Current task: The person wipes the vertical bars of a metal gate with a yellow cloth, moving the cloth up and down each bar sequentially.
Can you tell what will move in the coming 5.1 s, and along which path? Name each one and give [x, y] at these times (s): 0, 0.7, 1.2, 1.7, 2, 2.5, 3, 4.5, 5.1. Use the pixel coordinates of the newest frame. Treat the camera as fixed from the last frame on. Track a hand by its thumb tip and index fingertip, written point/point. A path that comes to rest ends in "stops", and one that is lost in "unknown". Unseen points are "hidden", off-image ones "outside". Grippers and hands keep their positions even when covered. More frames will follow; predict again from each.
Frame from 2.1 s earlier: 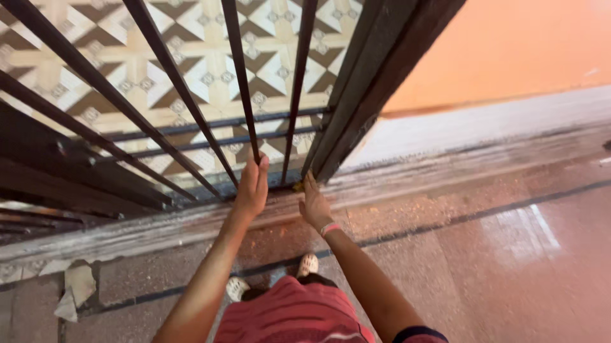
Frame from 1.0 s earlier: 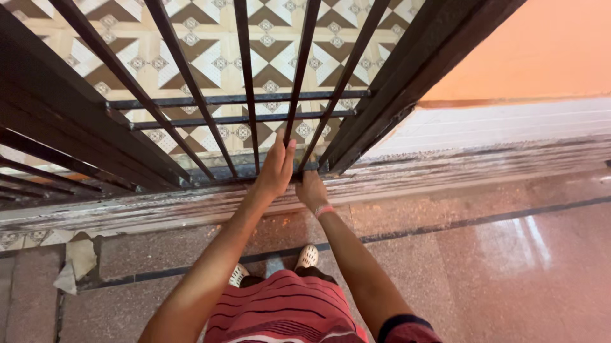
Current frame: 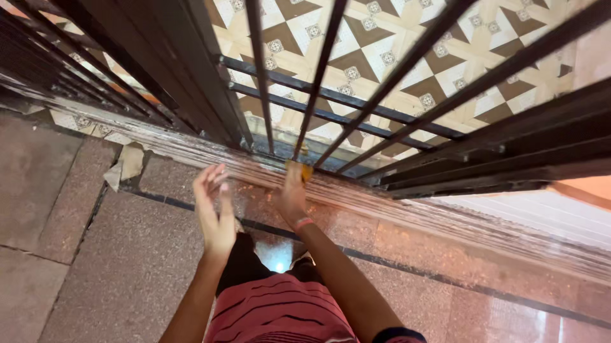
yellow cloth: [302, 170] [337, 185] [304, 184] [269, 168] [336, 180] [367, 196] [279, 178] [250, 143] [255, 155]
left hand: [222, 185]/[212, 167] [194, 149]/[208, 139] [169, 151]/[183, 138] [205, 151]/[213, 120] [189, 153]/[202, 124] [199, 153]/[211, 126] [198, 160]/[209, 138] [182, 162]/[194, 145] [212, 150]/[212, 118]
right hand: [276, 186]/[291, 159] [312, 183]/[318, 176] [317, 199]/[329, 179] [241, 184]/[254, 160] [311, 186]/[330, 168] [347, 203]/[363, 185] [271, 195]/[284, 166] [234, 164]/[255, 127] [232, 178]/[264, 144]

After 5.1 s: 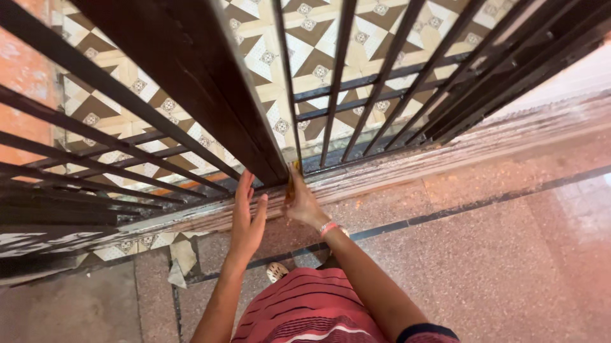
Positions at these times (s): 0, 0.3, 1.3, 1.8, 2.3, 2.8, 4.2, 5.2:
yellow cloth: [293, 177] [294, 172] [287, 147] [288, 148] [292, 157] [291, 199] [306, 158] [266, 193]
left hand: [264, 195]/[246, 169] [261, 201]/[243, 169] [255, 206]/[245, 170] [259, 208]/[244, 171] [266, 206]/[249, 170] [268, 213]/[262, 188] [270, 216]/[265, 200] [198, 280]/[191, 266]
right hand: [287, 208]/[294, 164] [283, 207]/[294, 164] [277, 201]/[288, 148] [282, 196]/[289, 154] [299, 212]/[292, 166] [297, 226]/[299, 218] [312, 171]/[302, 153] [275, 204]/[276, 197]

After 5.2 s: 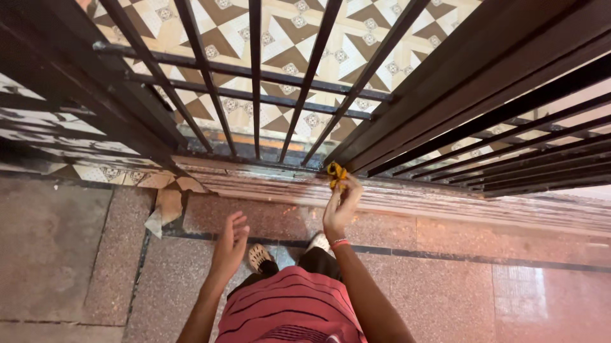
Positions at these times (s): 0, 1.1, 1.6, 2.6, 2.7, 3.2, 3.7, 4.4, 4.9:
yellow cloth: [336, 174] [305, 167] [304, 162] [297, 198] [292, 187] [264, 181] [236, 175] [255, 185] [243, 186]
left hand: [246, 228]/[240, 212] [247, 219]/[248, 204] [189, 224]/[196, 211] [195, 220]/[200, 211] [193, 218]/[196, 206] [192, 167]/[187, 140] [205, 177]/[208, 143] [182, 194]/[182, 165] [175, 179]/[162, 152]
right hand: [340, 187]/[344, 181] [293, 195]/[310, 163] [289, 185]/[302, 165] [297, 209]/[296, 191] [290, 198]/[294, 183] [281, 192]/[283, 176] [243, 188]/[233, 179] [258, 189]/[256, 178] [247, 189]/[241, 167]

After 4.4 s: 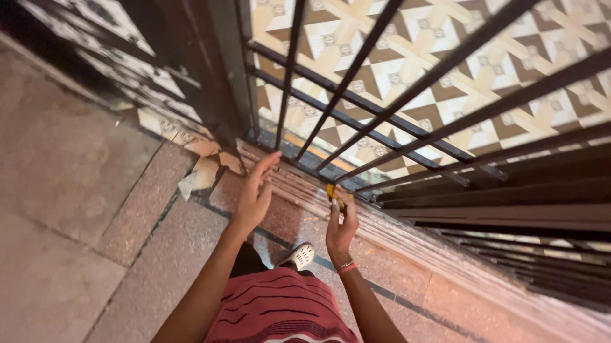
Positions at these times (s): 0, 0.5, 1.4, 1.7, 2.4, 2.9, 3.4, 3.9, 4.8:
yellow cloth: [333, 194] [316, 189] [323, 191] [326, 193] [342, 202] [307, 191] [277, 177] hidden hidden
left hand: [270, 181]/[282, 155] [271, 167]/[271, 138] [271, 160]/[292, 137] [266, 165]/[282, 140] [256, 179]/[277, 144] [250, 179]/[275, 148] [260, 172]/[270, 145] [252, 180]/[262, 145] [251, 170]/[262, 141]
right hand: [334, 199]/[336, 188] [318, 193]/[321, 171] [320, 200]/[335, 189] [331, 198]/[336, 187] [316, 193]/[329, 190] [294, 193]/[304, 195] [247, 185]/[261, 168] [286, 195]/[299, 177] [235, 187]/[240, 165]

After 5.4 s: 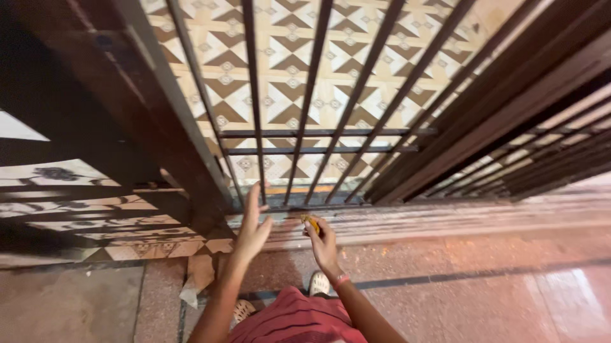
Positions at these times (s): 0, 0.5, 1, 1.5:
yellow cloth: [311, 224] [272, 173] hidden hidden
left hand: [270, 216]/[265, 180] [264, 212]/[258, 180] [253, 191]/[249, 170] [266, 194]/[262, 164]
right hand: [309, 223]/[308, 215] [270, 181]/[276, 156] [267, 198]/[263, 191] [264, 196]/[261, 191]

